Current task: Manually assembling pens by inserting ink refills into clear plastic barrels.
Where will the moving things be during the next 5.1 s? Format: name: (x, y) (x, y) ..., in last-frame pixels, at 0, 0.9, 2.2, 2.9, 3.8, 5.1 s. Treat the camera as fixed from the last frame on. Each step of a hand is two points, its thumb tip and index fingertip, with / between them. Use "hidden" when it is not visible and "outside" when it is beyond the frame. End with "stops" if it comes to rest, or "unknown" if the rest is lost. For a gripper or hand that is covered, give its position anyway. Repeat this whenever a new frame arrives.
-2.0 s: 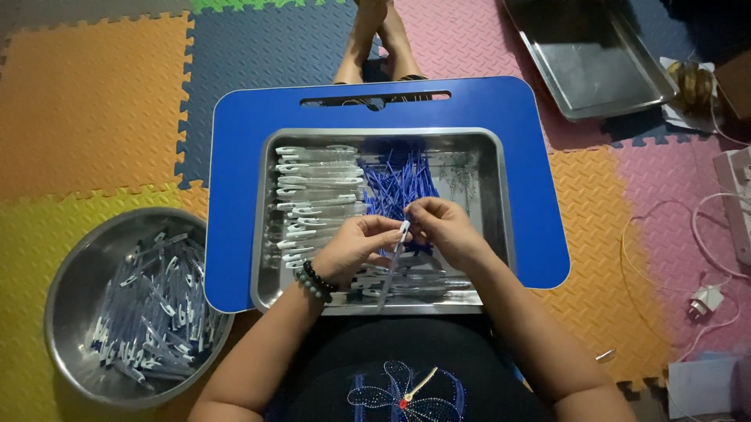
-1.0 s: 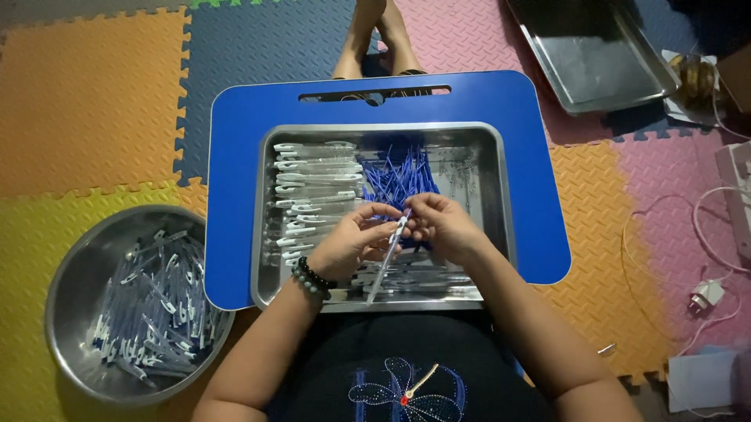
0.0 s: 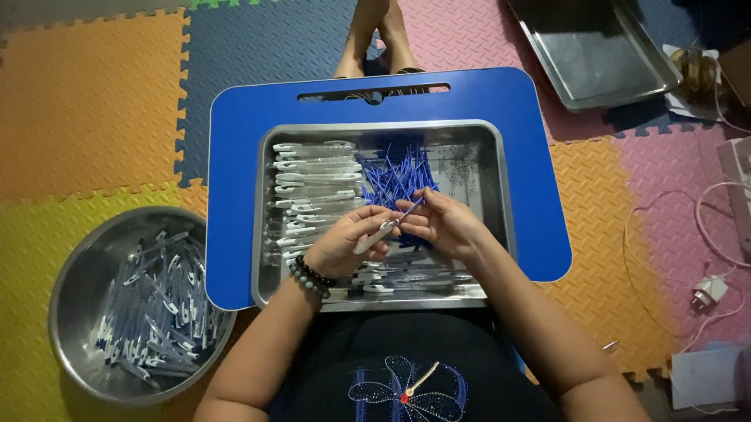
clear pen barrel with white clip: (374, 238) (327, 203) (324, 214) hidden hidden hidden
clear pen barrel with white clip: hidden (392, 262) (396, 261) (393, 230) (395, 236) (393, 257)
blue ink refill: (411, 210) (527, 141) (441, 193) (433, 211) (432, 216) hidden
left hand: (387, 213)/(394, 213) (293, 197)/(290, 195) (355, 263)/(357, 254) (385, 208)/(384, 204) (384, 211)/(382, 208) (395, 220)/(397, 217)
right hand: (431, 186)/(421, 194) (524, 138)/(513, 143) (419, 204)/(421, 198) (402, 228)/(405, 217) (402, 233)/(407, 220) (405, 211)/(401, 216)

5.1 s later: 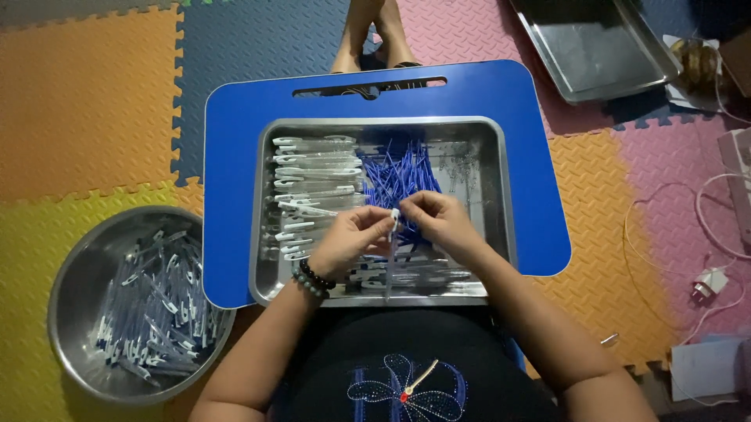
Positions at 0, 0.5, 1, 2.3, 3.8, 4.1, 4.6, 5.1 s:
clear pen barrel with white clip: (391, 254) (390, 271) (384, 261) (328, 208) hidden hidden hidden hidden
clear pen barrel with white clip: hidden hidden hidden (388, 257) (389, 232) (386, 216) (389, 226) (392, 227)
blue ink refill: hidden hidden hidden (484, 151) (461, 175) (431, 200) (430, 208) (424, 214)
left hand: (393, 217)/(395, 214) (399, 237)/(403, 232) (391, 222)/(398, 212) (295, 191)/(294, 188) (372, 236)/(377, 224) (379, 201)/(380, 193) (380, 203)/(387, 187) (382, 203)/(386, 191)
right hand: (403, 208)/(399, 213) (449, 169)/(438, 166) (416, 195)/(412, 194) (479, 151)/(482, 154) (426, 191)/(433, 181) (401, 214)/(408, 207) (398, 225)/(404, 211) (394, 221)/(401, 216)

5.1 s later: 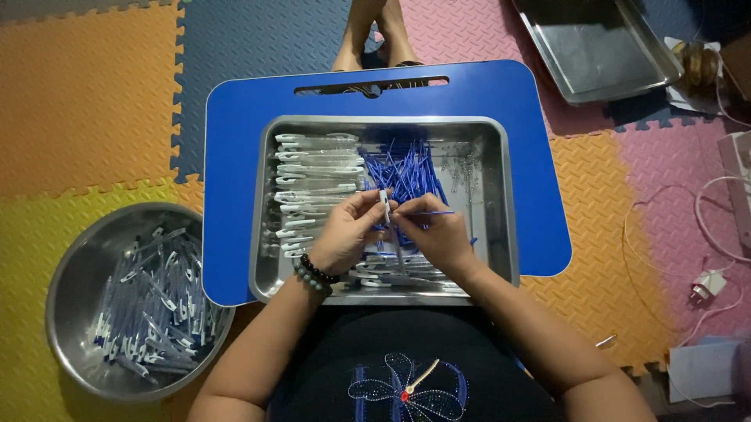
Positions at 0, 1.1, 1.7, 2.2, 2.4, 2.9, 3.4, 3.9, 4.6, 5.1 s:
clear pen barrel with white clip: (392, 226) (395, 249) (390, 260) (391, 261) (388, 258) (380, 247) (323, 197) hidden hidden hidden
clear pen barrel with white clip: hidden hidden hidden hidden hidden hidden (403, 262) (403, 262) (407, 261) (399, 229)
blue ink refill: hidden hidden hidden hidden (406, 209) (426, 192) (497, 151) (502, 153) (512, 152) (453, 179)
left hand: (383, 202)/(387, 190) (398, 218)/(402, 208) (397, 229)/(406, 211) (394, 221)/(400, 208) (395, 221)/(397, 211) (388, 210)/(392, 205) (284, 180)/(281, 181) (344, 245)/(351, 239) (373, 269)/(370, 258) (396, 233)/(396, 218)
right hand: (395, 220)/(401, 215) (405, 202)/(408, 208) (473, 160)/(463, 159) (403, 201)/(398, 206) (413, 192)/(408, 197) (433, 181)/(430, 182) (483, 157)/(491, 154) (488, 152)/(494, 153) (495, 149)/(503, 150) (418, 187)/(423, 180)

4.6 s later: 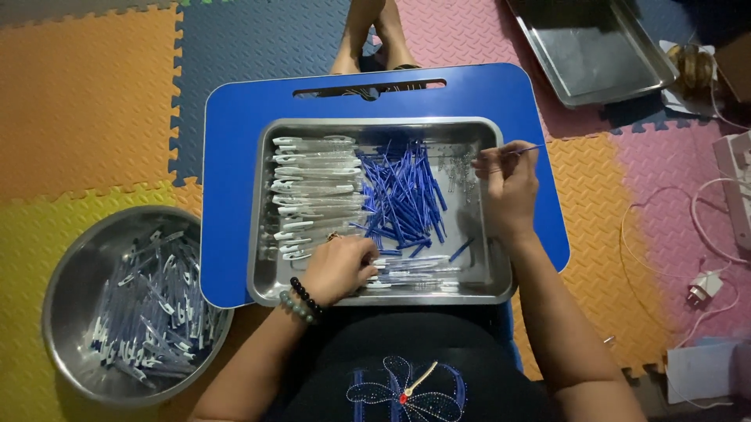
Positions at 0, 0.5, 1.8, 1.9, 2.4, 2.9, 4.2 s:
clear pen barrel with white clip: (405, 263) (397, 230) (385, 232) (385, 232) (381, 228) (387, 250) (376, 245)
blue ink refill: (509, 154) (450, 180) (418, 213) (418, 212) (427, 190) hidden hidden
left hand: (372, 270)/(369, 260) (394, 234)/(394, 219) (376, 204)/(384, 190) (376, 204)/(384, 190) (369, 199)/(375, 182) (391, 219)/(391, 202) (381, 208)/(388, 207)
right hand: (492, 151)/(500, 151) (416, 189)/(421, 182) (388, 224)/(394, 216) (387, 224)/(394, 216) (405, 216)/(415, 169) (403, 203)/(401, 204) (400, 208)/(395, 215)

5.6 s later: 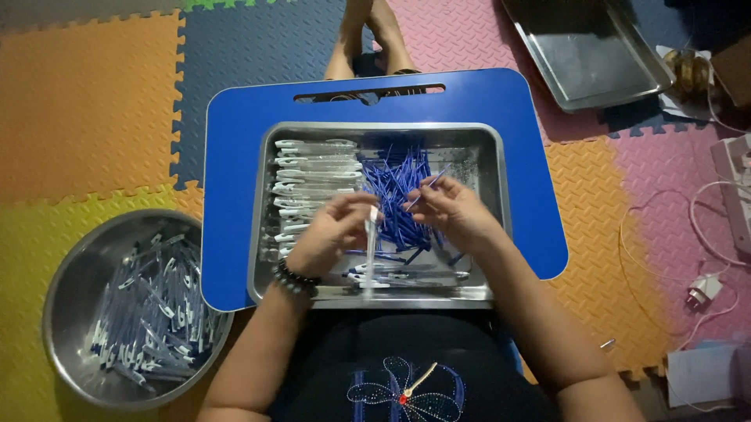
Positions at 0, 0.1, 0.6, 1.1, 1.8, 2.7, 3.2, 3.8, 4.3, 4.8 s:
clear pen barrel with white clip: (371, 250) (358, 217) (319, 229) hidden hidden hidden hidden hidden hidden hidden
clear pen barrel with white clip: hidden hidden (396, 268) (396, 268) (398, 262) (391, 223) (393, 225) (392, 229) stops
blue ink refill: (427, 188) (449, 170) (488, 160) (494, 156) (482, 164) (435, 189) (428, 206) (422, 215) (428, 211) hidden
left hand: (369, 209)/(374, 196) (341, 194)/(345, 178) (282, 211)/(276, 211) (350, 257)/(349, 256) (371, 268)/(372, 264) (381, 198)/(388, 186) (380, 201)/(389, 188) stops
right hand: (426, 189)/(424, 184) (438, 178)/(438, 170) (480, 165)/(481, 160) (486, 159)/(484, 160) (475, 176)/(475, 177) (406, 205)/(411, 195) (397, 221)/(404, 210) (394, 219)/(398, 215) (397, 220)/(401, 214) (390, 219)/(388, 215)

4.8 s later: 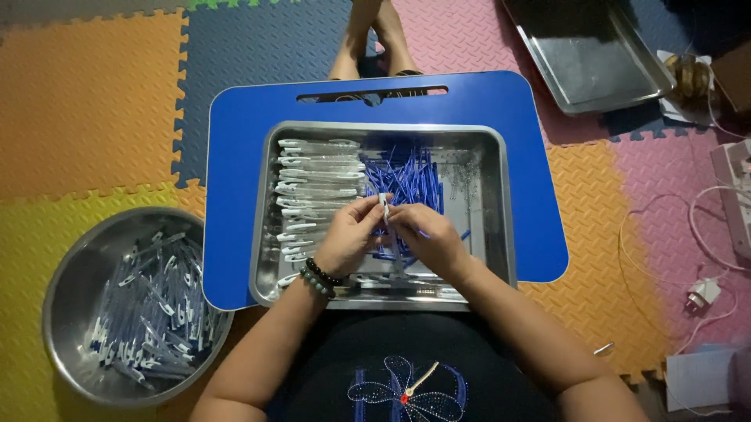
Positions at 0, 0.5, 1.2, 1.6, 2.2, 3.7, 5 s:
clear pen barrel with white clip: (391, 232) (385, 241) (391, 253) (387, 255) (391, 259) (355, 247) hidden
blue ink refill: hidden hidden hidden hidden hidden (422, 203) (480, 163)
left hand: (382, 202)/(389, 194) (386, 210)/(389, 201) (399, 225)/(404, 218) (398, 223)/(404, 209) (398, 227)/(402, 213) (360, 212)/(367, 209) (355, 279)/(354, 276)
right hand: (391, 219)/(388, 215) (403, 206)/(399, 200) (470, 165)/(458, 166) (459, 175)/(450, 177) (410, 202)/(407, 208) (423, 202)/(415, 199) (467, 162)/(466, 168)

